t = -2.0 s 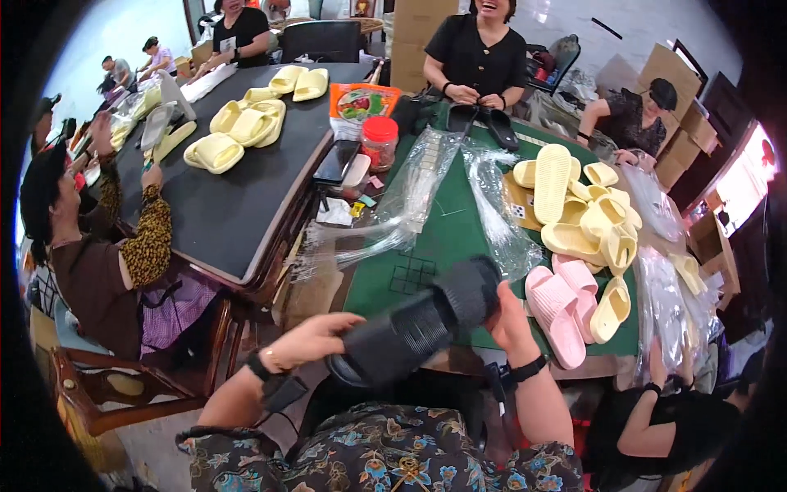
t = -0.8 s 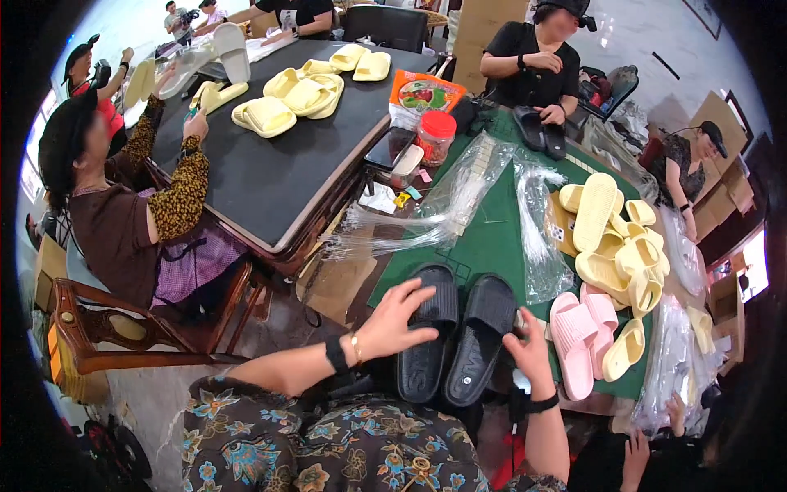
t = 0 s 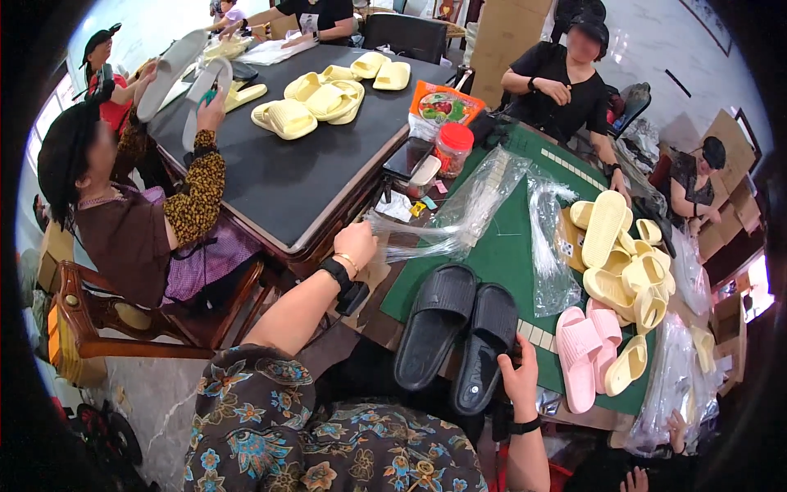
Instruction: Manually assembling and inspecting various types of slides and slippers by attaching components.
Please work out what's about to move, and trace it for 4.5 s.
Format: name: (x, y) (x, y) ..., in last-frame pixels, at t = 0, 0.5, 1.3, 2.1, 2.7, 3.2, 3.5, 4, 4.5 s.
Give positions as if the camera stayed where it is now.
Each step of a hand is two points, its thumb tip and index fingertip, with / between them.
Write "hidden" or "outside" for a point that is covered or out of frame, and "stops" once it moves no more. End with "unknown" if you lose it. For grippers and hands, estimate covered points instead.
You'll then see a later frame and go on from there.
thin clear plastic tie: (376, 234) (378, 236) (440, 350) (457, 334) (469, 318) (477, 284) (479, 285) (484, 289) (488, 287)
left hand: (374, 237)/(365, 235) (369, 216)/(372, 221) (404, 313)/(407, 325) (432, 329)/(429, 340) (432, 283)/(424, 283) (440, 265)/(420, 265) (443, 265)/(435, 262) (484, 274)/(482, 275) (481, 285)/(482, 280)
right hand: (502, 358)/(519, 336) (520, 348)/(524, 335) (485, 378)/(487, 377) (485, 354)/(488, 343) (508, 355)/(512, 343) (515, 300)/(519, 312) (515, 299)/(518, 303) (494, 287)/(492, 288) (494, 288)/(493, 289)

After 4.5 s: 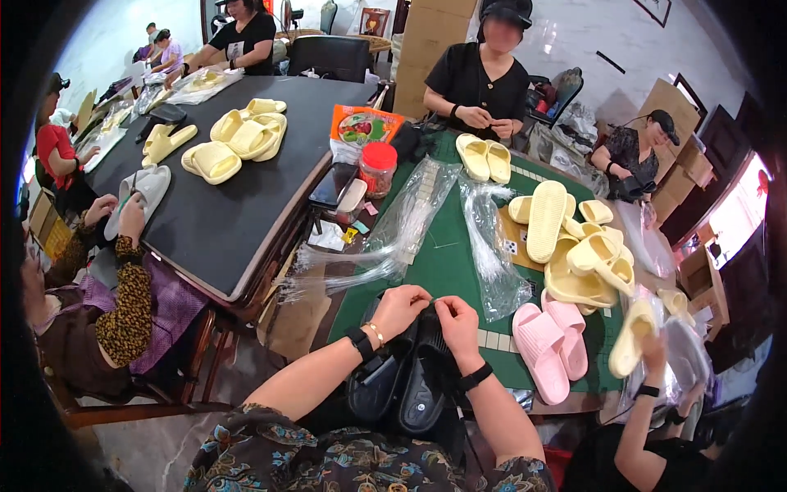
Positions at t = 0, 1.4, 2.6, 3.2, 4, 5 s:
black slide sandal: (380, 365) (380, 365) (380, 365) (380, 365) (374, 347) (578, 263)
black slide sandal: (425, 375) (425, 375) (425, 375) (428, 377) (426, 360) (589, 322)
pale yellow slide sandal: (216, 162) (216, 162) (216, 162) (216, 162) (207, 173) (365, 315)
pale yellow slide sandal: (197, 160) (197, 160) (197, 160) (197, 160) (189, 167) (422, 294)
left hand: (425, 302)/(426, 296) (426, 304)/(431, 295) (418, 306)/(418, 302) (408, 293)/(407, 273) (219, 184)/(221, 182) (317, 315)/(326, 306)
right hand: (439, 302)/(439, 304) (438, 306)/(438, 304) (429, 306)/(429, 306) (454, 314)/(459, 302) (386, 375)/(397, 342) (517, 312)/(501, 304)

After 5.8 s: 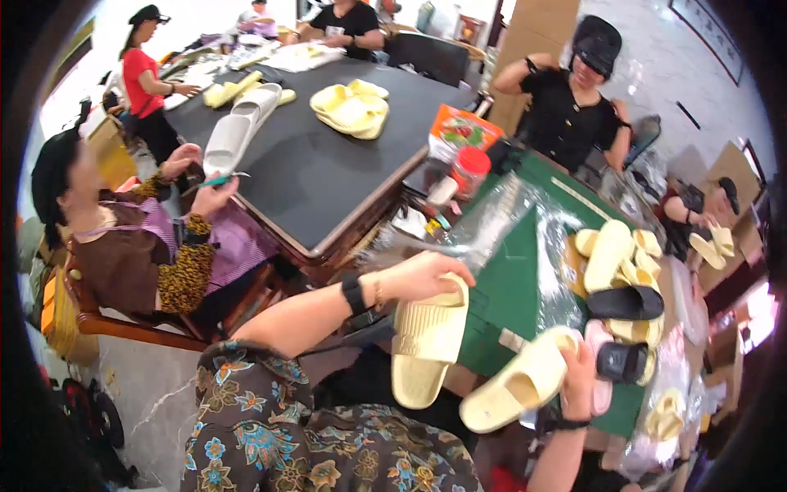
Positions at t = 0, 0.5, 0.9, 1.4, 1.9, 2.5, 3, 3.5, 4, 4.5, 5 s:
pale yellow slide sandal: (429, 338) (457, 328) stops
pale yellow slide sandal: (521, 381) (489, 355) (480, 353) (486, 352) stops
thin clear plastic tie: hidden hidden hidden hidden (421, 256) (419, 225) (415, 210) (465, 359) (430, 407) (451, 369) (461, 327)
left hand: (454, 289)/(469, 279) (438, 347)/(440, 321) (419, 298)/(415, 298) (421, 275)/(415, 275) (415, 264)/(414, 264) (412, 204)/(413, 207) (409, 199)/(410, 195) (433, 360)/(446, 354) (400, 396)/(409, 390) (422, 361)/(439, 355) (445, 287)/(435, 288)
right hand: (562, 348)/(561, 337) (503, 372)/(524, 344) (496, 368)/(514, 340) (494, 371)/(515, 345) (487, 369)/(510, 343) (488, 369)/(511, 343) (507, 363)/(527, 342) (476, 376)/(483, 360) (440, 419)/(441, 418) (450, 392)/(448, 400) (472, 358)/(470, 363)

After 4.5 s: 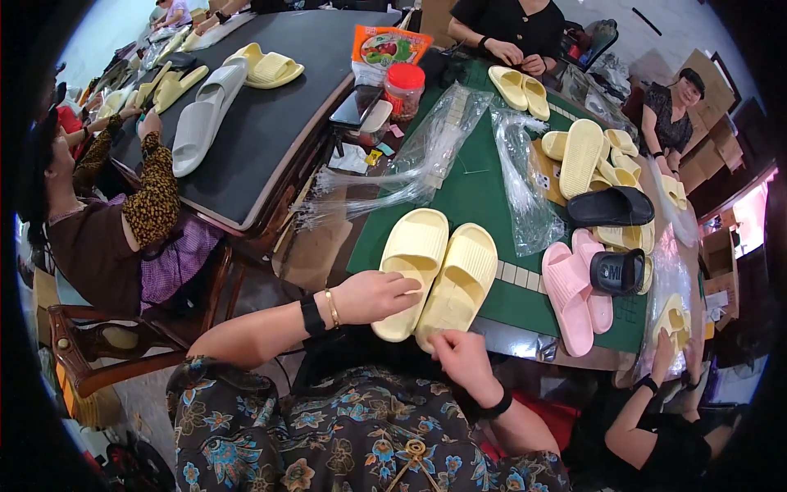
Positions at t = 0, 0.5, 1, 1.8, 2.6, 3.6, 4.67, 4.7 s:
thin clear plastic tie: (428, 314) (430, 262) (458, 233) (460, 238) (455, 244) (452, 245) (455, 249) (459, 248)
left hand: (393, 311)/(409, 302) (401, 220)/(392, 223) (412, 209)/(394, 214) (448, 235)/(447, 231) (446, 242)/(445, 239) (446, 244)/(444, 240) stops
right hand: (433, 339)/(434, 347) (449, 295)/(450, 300) (504, 258)/(504, 263) (472, 246)/(473, 244) (463, 255)/(465, 251) (463, 255)/(463, 251) (454, 253)/(453, 249) (457, 254)/(456, 251)

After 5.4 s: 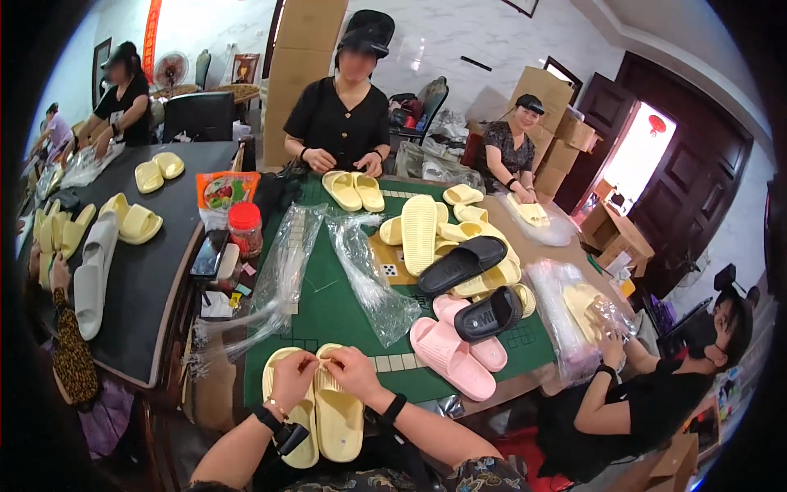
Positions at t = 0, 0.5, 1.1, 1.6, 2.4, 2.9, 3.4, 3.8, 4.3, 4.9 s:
pale yellow slide sandal: (291, 407) (291, 407) (290, 402) (297, 402) (298, 404) (303, 398) (458, 265) (577, 317) stops
pale yellow slide sandal: (338, 405) (338, 405) (338, 405) (343, 397) (345, 393) (352, 390) (499, 271) (601, 309) stops
light grey slide sandal: (90, 298) (90, 298) (90, 298) (90, 298) (90, 298) (100, 286) (105, 293) (242, 373) (300, 410) (336, 384)
light grey slide sandal: (101, 241) (101, 241) (101, 241) (101, 241) (101, 241) (108, 237) (127, 236) (328, 359) (362, 458) (389, 319)
thin clear plastic tie: (320, 360) (318, 362) (312, 358) (306, 353) hidden hidden hidden hidden hidden hidden
left hand: (317, 363)/(315, 360) (317, 367)/(313, 365) (249, 365)/(257, 368) (259, 377)/(269, 384) (260, 374)/(268, 379) (102, 317)/(110, 321) (101, 325)/(104, 317) (189, 388)/(194, 359) (262, 377)/(271, 371) (330, 433)/(325, 415)
right hand: (327, 362)/(327, 357) (324, 367)/(324, 360) (415, 336)/(416, 351) (319, 383)/(320, 396) (306, 402)/(329, 406) (320, 392)/(339, 396) (465, 279)/(474, 292) (361, 345)/(367, 318) (321, 413)/(313, 378) (396, 331)/(389, 325)

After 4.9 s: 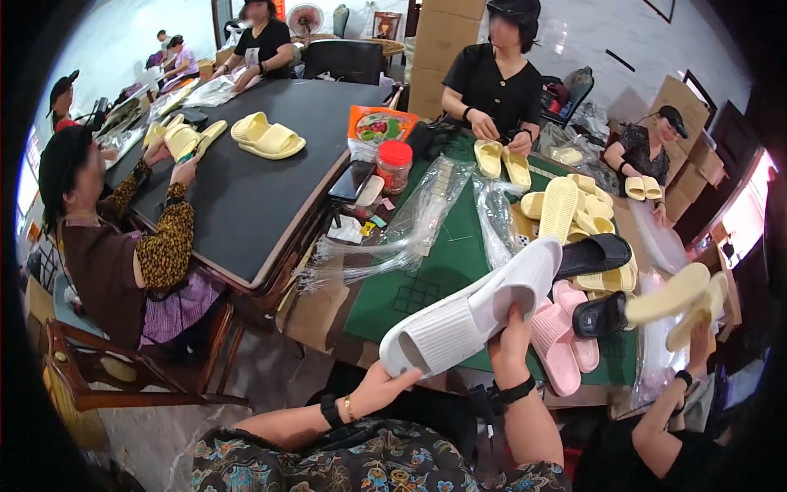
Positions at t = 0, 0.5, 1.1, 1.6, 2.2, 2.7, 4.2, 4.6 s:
light grey slide sandal: (443, 335) (401, 342) (412, 341) (401, 343) stops
light grey slide sandal: (514, 287) (508, 322) (460, 342) (456, 345) stops
thin clear plastic tie: hidden hidden hidden hidden (383, 260) (367, 246) (419, 419) (423, 411)
left hand: (419, 379)/(420, 361) (379, 296)/(378, 278) (399, 335)/(393, 312) (379, 278)/(374, 270) (379, 268)/(377, 269) (357, 232)/(357, 237) (401, 416)/(387, 429) (408, 424)/(393, 428)
right hand: (516, 300)/(509, 294) (522, 330)/(533, 304) (479, 360)/(492, 331) (468, 365)/(482, 342) (471, 362)/(481, 340) (475, 362)/(480, 345) (441, 410)/(442, 408) (445, 401)/(448, 401)

